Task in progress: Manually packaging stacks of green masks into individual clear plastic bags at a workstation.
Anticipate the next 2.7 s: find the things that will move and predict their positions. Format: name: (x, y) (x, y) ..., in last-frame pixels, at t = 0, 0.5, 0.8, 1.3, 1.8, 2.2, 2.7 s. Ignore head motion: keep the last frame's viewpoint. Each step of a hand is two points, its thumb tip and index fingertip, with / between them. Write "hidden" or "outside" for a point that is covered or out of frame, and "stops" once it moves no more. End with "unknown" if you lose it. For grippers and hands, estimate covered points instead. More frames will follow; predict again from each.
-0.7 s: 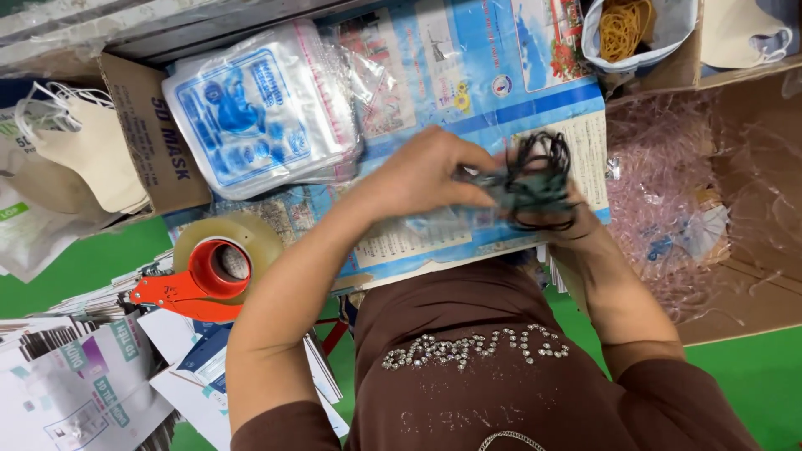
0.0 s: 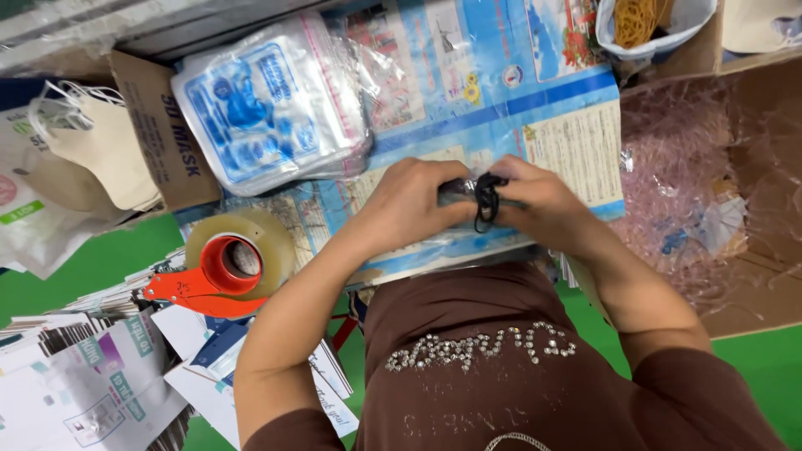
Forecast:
stack of green masks with black ear loops: (476, 194) (431, 192) (432, 203) (437, 207) (460, 208) (476, 241) (465, 220)
clear plastic bag with blue print: hidden (483, 59) (454, 81) (460, 87) stops
plain clear plastic bag: hidden hidden (428, 174) (438, 177) (455, 175) (456, 213) (453, 177)
left hand: (470, 208)/(464, 187) (406, 179)/(405, 158) (413, 194)/(405, 171) (415, 194)/(411, 181) (425, 189)/(415, 187) (462, 222)/(454, 204) (447, 208)/(448, 186)
right hand: (484, 211)/(481, 196) (533, 66)/(541, 45) (498, 110)/(510, 91) (484, 145)/(471, 127) (525, 135)/(515, 124) (459, 199)/(443, 178) (472, 189)/(473, 173)

